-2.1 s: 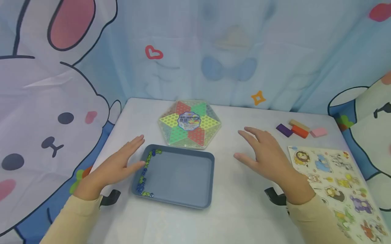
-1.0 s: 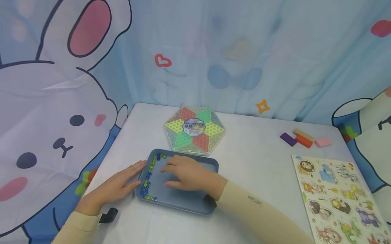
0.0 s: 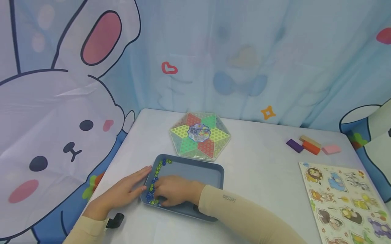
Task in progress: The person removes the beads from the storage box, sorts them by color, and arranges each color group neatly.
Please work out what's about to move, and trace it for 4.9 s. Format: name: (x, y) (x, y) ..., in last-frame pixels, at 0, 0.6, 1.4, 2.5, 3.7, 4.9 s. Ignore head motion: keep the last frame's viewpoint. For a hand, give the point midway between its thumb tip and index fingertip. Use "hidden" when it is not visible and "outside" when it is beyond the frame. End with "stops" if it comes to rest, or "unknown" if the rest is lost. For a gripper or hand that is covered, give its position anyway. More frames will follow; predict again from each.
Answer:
blue glass bead: hidden hidden (162, 190) (198, 161) (238, 160) (239, 164)
right hand: (165, 203) (165, 204) (168, 190) (205, 163) (245, 162) (245, 162)

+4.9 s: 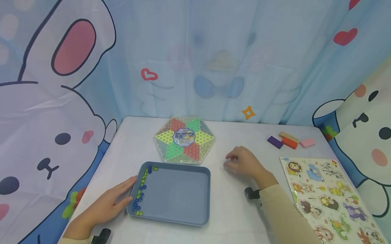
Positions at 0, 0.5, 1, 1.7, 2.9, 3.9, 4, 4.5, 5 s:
green glass bead: hidden hidden hidden hidden hidden (145, 206) (147, 201) (162, 182) (183, 171)
right hand: (231, 162) (222, 155) (190, 161) (154, 191) (149, 211) (152, 206) (154, 202) (167, 182) (189, 172)

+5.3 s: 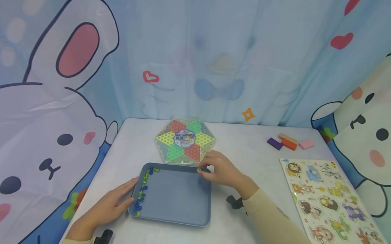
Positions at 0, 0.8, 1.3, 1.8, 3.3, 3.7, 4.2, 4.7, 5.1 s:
green glass bead: (199, 170) (221, 176) (225, 182) stops
blue glass bead: hidden hidden hidden hidden hidden hidden hidden (146, 196) (153, 185)
right hand: (205, 171) (228, 177) (231, 182) (233, 182) (155, 189) (150, 198) (148, 202) (153, 195) (160, 186)

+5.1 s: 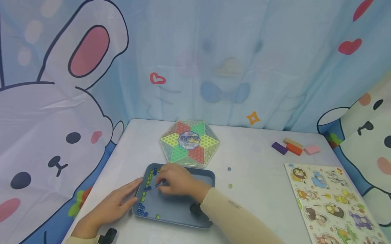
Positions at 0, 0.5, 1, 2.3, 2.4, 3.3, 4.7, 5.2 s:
blue glass bead: (157, 186) (172, 172) (200, 162) (233, 168) stops
green glass bead: (158, 217) (158, 217) (158, 217) (158, 217) (158, 217) (158, 217) (158, 217) (151, 212)
right hand: (164, 187) (178, 174) (206, 164) (240, 169) (240, 170) (235, 157) (157, 208) (155, 215)

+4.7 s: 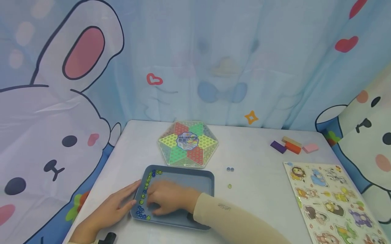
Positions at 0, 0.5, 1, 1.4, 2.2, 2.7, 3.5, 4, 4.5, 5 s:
green glass bead: (148, 218) (148, 217) (149, 217) (157, 199) (195, 166) (221, 169) (234, 185) stops
right hand: (156, 210) (154, 217) (156, 217) (164, 199) (202, 168) (227, 171) (240, 185) (240, 187) (223, 175) (172, 187)

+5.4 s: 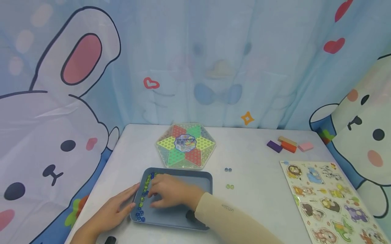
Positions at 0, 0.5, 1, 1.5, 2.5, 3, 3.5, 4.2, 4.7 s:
blue glass bead: hidden hidden hidden (143, 217) (166, 186) (190, 171) (219, 163) (233, 169) (234, 170)
right hand: (155, 202) (151, 212) (149, 218) (150, 217) (171, 189) (195, 173) (223, 165) (238, 170) (238, 171)

